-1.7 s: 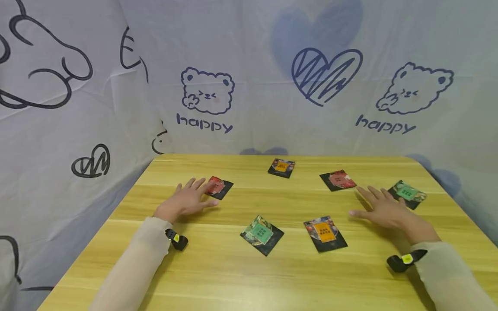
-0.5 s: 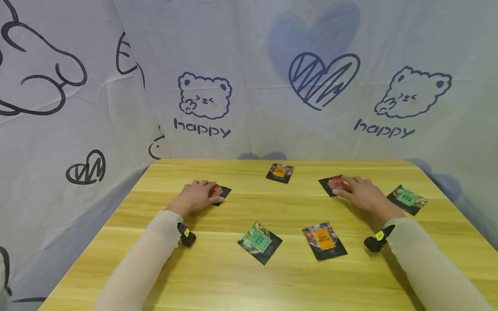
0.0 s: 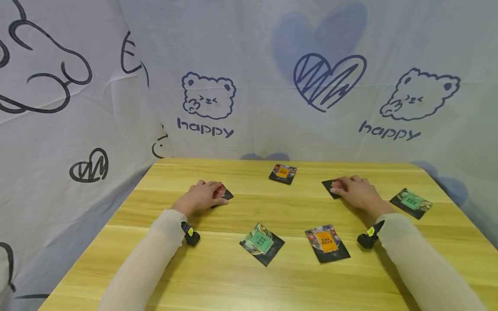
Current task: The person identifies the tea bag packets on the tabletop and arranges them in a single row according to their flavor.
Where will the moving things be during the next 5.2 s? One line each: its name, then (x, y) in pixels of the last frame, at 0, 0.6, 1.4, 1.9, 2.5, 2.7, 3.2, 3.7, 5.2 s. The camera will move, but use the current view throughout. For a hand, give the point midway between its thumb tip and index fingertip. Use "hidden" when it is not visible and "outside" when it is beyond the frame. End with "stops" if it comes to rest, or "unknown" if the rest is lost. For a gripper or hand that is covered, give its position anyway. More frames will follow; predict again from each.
red tea bag packet: (338, 187) (339, 187) (340, 188) (339, 189) (334, 192) (329, 195) (320, 198) (311, 200) (275, 205)
right hand: (329, 182) (329, 183) (328, 183) (327, 186) (323, 190) (319, 192) (310, 195) (301, 198) (264, 203)

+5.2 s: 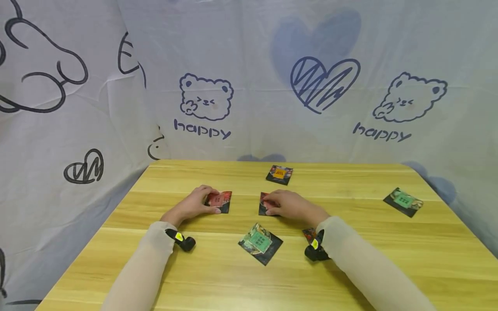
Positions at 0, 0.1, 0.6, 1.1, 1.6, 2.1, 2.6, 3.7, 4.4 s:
red tea bag packet: (272, 205) (269, 205) (258, 204) (249, 204) (246, 203) stops
right hand: (262, 203) (259, 203) (250, 202) (241, 202) (237, 200) (235, 200) (235, 199) (254, 187) (261, 175)

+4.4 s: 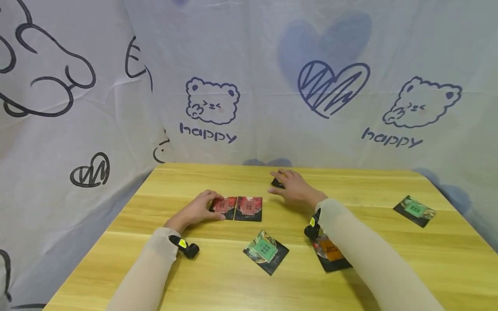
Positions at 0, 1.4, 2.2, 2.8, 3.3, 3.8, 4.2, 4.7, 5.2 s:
orange tea bag packet: (284, 181) (284, 181) (286, 186) (284, 194) (282, 200) (280, 206) (278, 208) stops
right hand: (267, 179) (275, 178) (274, 184) (273, 191) (270, 198) (268, 203) (266, 206) stops

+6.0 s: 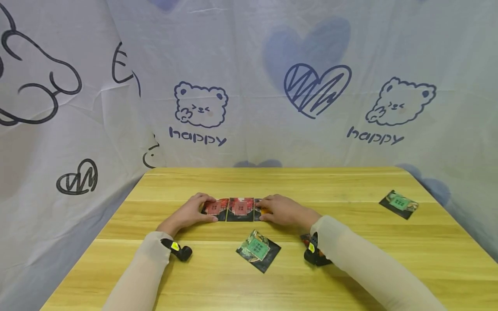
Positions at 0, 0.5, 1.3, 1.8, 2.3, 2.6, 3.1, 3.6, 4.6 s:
right hand: (255, 208) (254, 207) (257, 207) (264, 209) (279, 219) (288, 224) (300, 234) (307, 244) (308, 243)

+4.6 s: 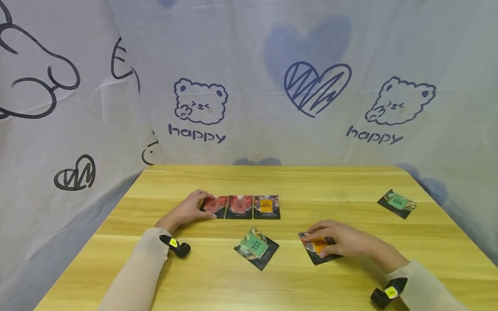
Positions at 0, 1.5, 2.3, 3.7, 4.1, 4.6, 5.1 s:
orange tea bag packet: (321, 245) (314, 237) (308, 229) (297, 213) (295, 211) (294, 208) (294, 207)
right hand: (305, 241) (300, 233) (294, 224) (284, 210) (283, 207) stops

